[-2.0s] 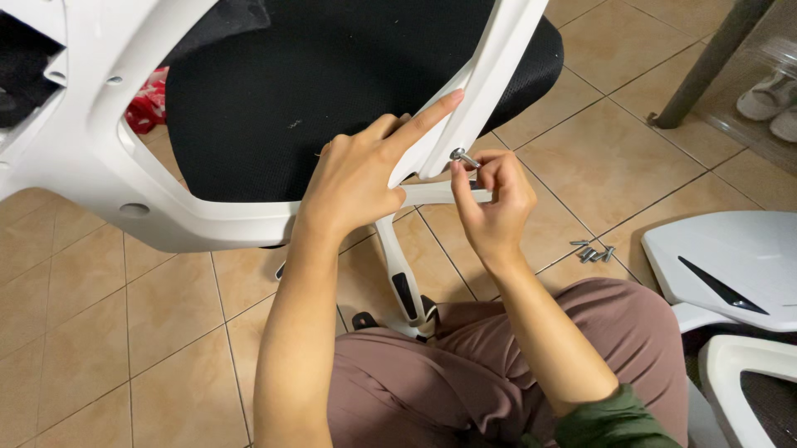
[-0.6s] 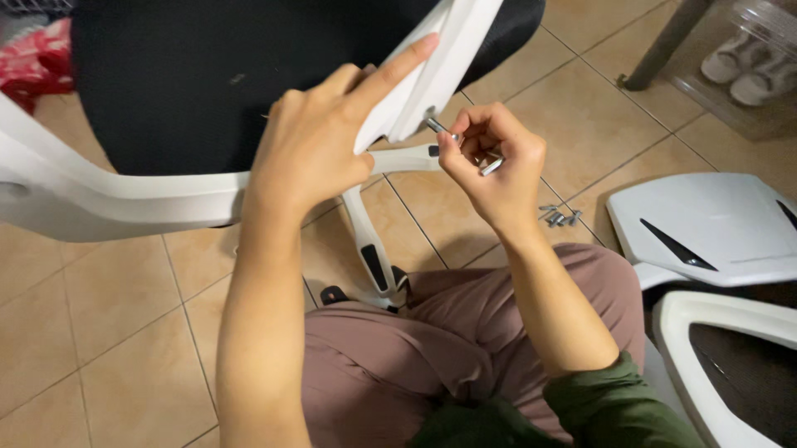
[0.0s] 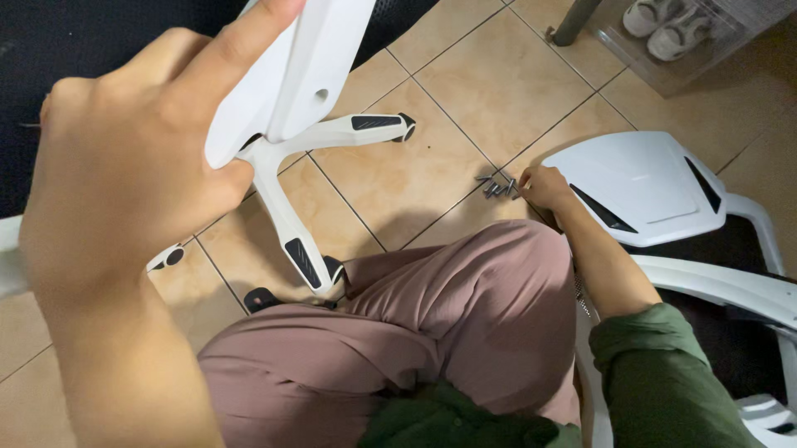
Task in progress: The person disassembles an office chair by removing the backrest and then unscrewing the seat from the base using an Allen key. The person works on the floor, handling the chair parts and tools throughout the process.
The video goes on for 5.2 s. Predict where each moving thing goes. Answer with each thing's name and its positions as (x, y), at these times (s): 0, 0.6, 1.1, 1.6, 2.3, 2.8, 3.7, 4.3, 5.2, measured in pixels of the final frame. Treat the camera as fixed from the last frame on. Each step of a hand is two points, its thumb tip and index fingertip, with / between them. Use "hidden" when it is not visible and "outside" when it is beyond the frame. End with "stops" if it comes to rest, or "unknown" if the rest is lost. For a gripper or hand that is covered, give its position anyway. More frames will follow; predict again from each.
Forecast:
white plastic armrest frame: (268, 87) (106, 183) (234, 148) (419, 274) (604, 322) (605, 338) (685, 268) stops
black chair seat with white wheeled base: (112, 37) (112, 37) (112, 37) (112, 37) (112, 37) (112, 37) (112, 37) outside outside
silver Allen key: (501, 112) (536, 54) outside (691, 224) hidden hidden (630, 254) hidden hidden
left hand: (225, 150)/outside (310, 125)/outside outside (374, 265)/(301, 206) (663, 261)/(624, 232) (654, 278)/(610, 246) (536, 242)/(543, 224) (261, 96)/(257, 83) outside
right hand: (520, 191)/(521, 186) outside outside (695, 179)/(658, 179) outside outside (649, 242)/(623, 246) (251, 146)/(229, 165) (284, 15)/(275, 31)

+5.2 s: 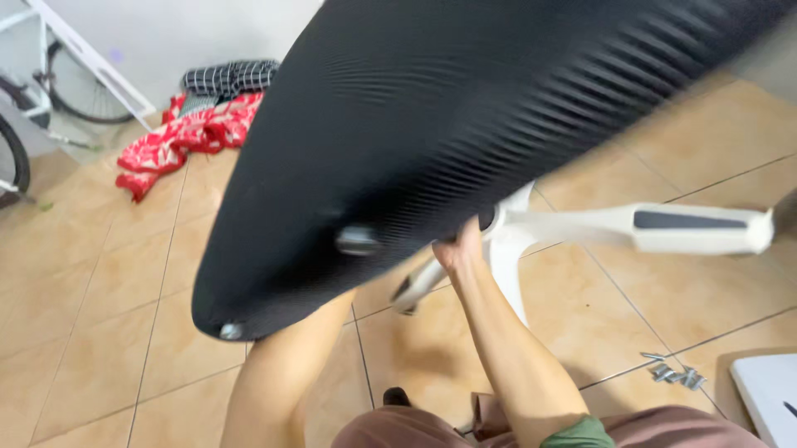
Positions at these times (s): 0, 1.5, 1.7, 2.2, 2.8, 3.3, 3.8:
black chair seat with white wheeled base: (461, 124) (446, 234) (440, 241) (446, 242) (448, 240) (441, 210) (441, 210)
silver Allen key: hidden hidden hidden (484, 284) (495, 290) (479, 268) (474, 234)
left hand: (358, 161)/(359, 161) (461, 241)/(448, 229) (452, 244)/(437, 231) (455, 338)/(443, 287) (439, 332)/(445, 286) (437, 302)/(434, 264) (463, 274)/(458, 250)
right hand: (460, 192)/(449, 200) (431, 201)/(436, 202) (444, 217)/(456, 210) (489, 283)/(489, 280) (497, 295)/(500, 290) (483, 268)/(487, 265) (476, 237)/(478, 233)

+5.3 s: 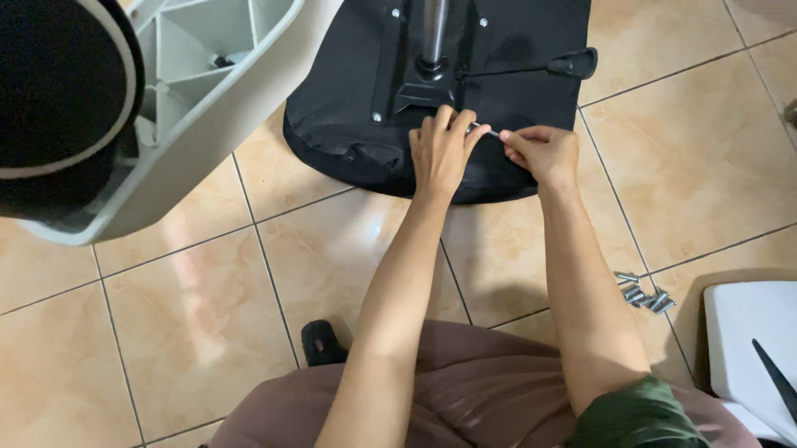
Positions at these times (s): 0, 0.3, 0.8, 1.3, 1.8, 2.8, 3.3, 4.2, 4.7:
silver Allen key: (489, 132) (496, 142) (504, 122) hidden hidden (495, 137) (487, 103) (462, 145) (498, 130)
left hand: (487, 131)/(472, 124) (489, 144)/(485, 140) (500, 123)/(483, 125) (487, 109)/(492, 101) (465, 115)/(479, 104) (490, 116)/(478, 115) (459, 128)/(468, 108) (463, 166)/(459, 145) (484, 138)/(493, 126)
right hand: (503, 133)/(510, 138) (501, 145)/(511, 152) (512, 132)/(513, 146) (509, 139)/(510, 146) (456, 128)/(476, 122) (495, 143)/(501, 126) (495, 93)/(512, 76) (473, 145)/(466, 134) (502, 138)/(510, 129)

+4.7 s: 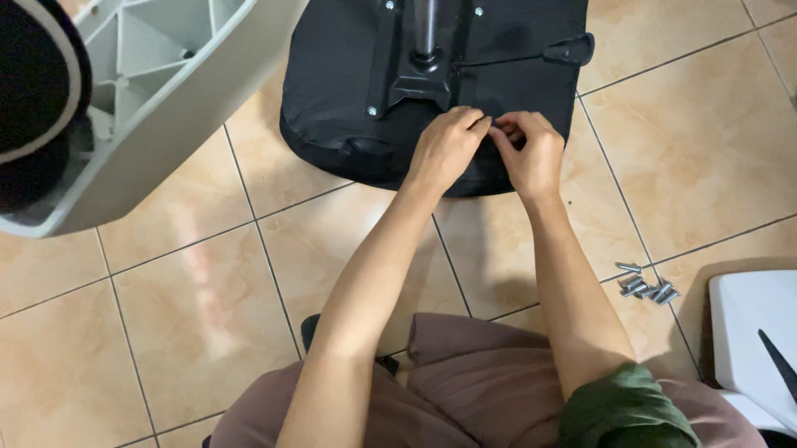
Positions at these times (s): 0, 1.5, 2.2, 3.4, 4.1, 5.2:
silver Allen key: (491, 122) (511, 110) hidden (509, 115) (463, 81) hidden
left hand: (476, 130)/(485, 118) (485, 139)/(503, 107) (470, 116)/(476, 106) (483, 136)/(498, 121) (466, 114)/(464, 116) (491, 134)/(504, 122)
right hand: (495, 130)/(503, 120) (526, 113)/(528, 111) (488, 138)/(490, 123) (521, 115)/(524, 114) (517, 119)/(520, 119) (531, 108)/(536, 102)

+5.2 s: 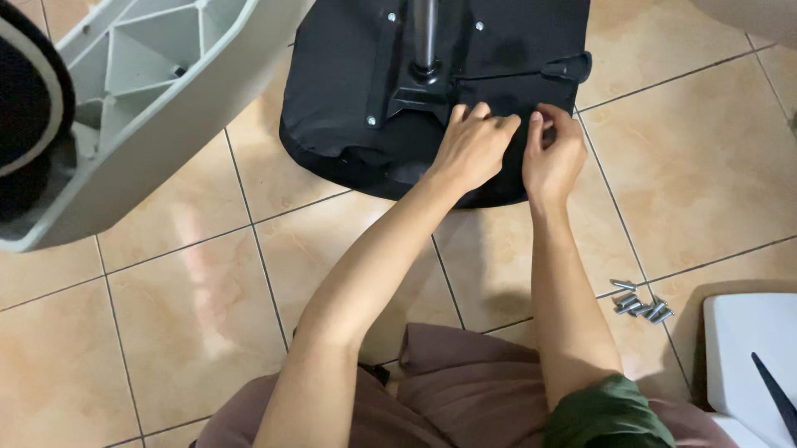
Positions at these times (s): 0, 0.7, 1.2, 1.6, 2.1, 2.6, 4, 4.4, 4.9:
silver Allen key: hidden hidden (483, 132) (482, 128) (500, 114) (503, 115) (512, 119) stops
silver bolt: hidden (459, 132) hidden hidden hidden hidden hidden (470, 134) (472, 143)
left hand: (496, 138)/(509, 127) (434, 135)/(448, 120) (468, 149)/(477, 125) (465, 130)/(469, 125) (473, 130)/(463, 124) (460, 136)/(463, 132) (478, 126)/(467, 123) (465, 143)/(471, 130) (472, 128)/(462, 125)
right hand: (538, 113)/(544, 107) (516, 119)/(520, 118) (493, 134)/(497, 124) (497, 134)/(496, 125) (508, 129)/(510, 123) (510, 130)/(511, 127) (503, 132)/(511, 133) stops

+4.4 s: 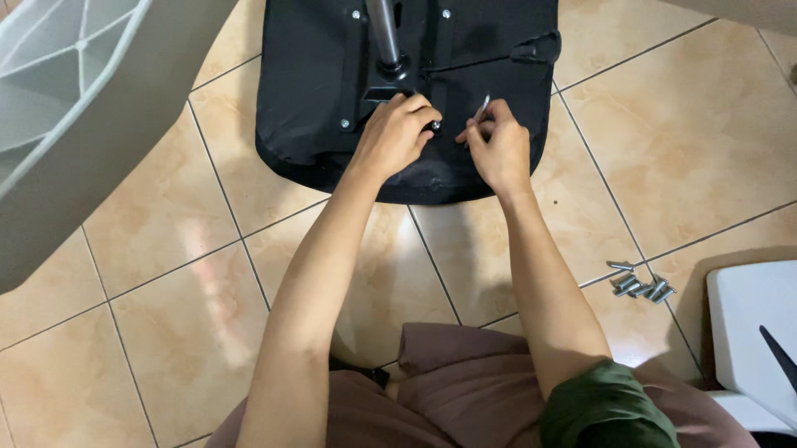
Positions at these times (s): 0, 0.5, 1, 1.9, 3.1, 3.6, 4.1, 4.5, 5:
black chair seat with white wheeled base: (401, 72) (401, 72) (401, 72) (401, 72) (443, 53) (460, 63) (462, 91) (442, 67) (427, 77)
silver Allen key: (484, 107) (478, 108) (479, 139) outside (504, 248) (491, 224) (512, 200) (528, 182) hidden
silver bolt: (436, 124) (438, 134) (441, 144) (634, 274) hidden hidden hidden hidden hidden
left hand: (433, 134)/(437, 120) (439, 117)/(429, 115) (451, 136)/(447, 146) (633, 283)/(634, 272) (313, 115)/(290, 126) (361, 166)/(326, 162) (414, 199)/(362, 200) (390, 170)/(368, 182) (430, 190)/(416, 207)
right hand: (472, 119)/(480, 123) (469, 120)/(474, 122) (464, 144)/(462, 141) outside (486, 248)/(502, 242) (485, 234)/(499, 211) (502, 207)/(527, 212) (499, 176)/(512, 181) (526, 158)/(555, 141)

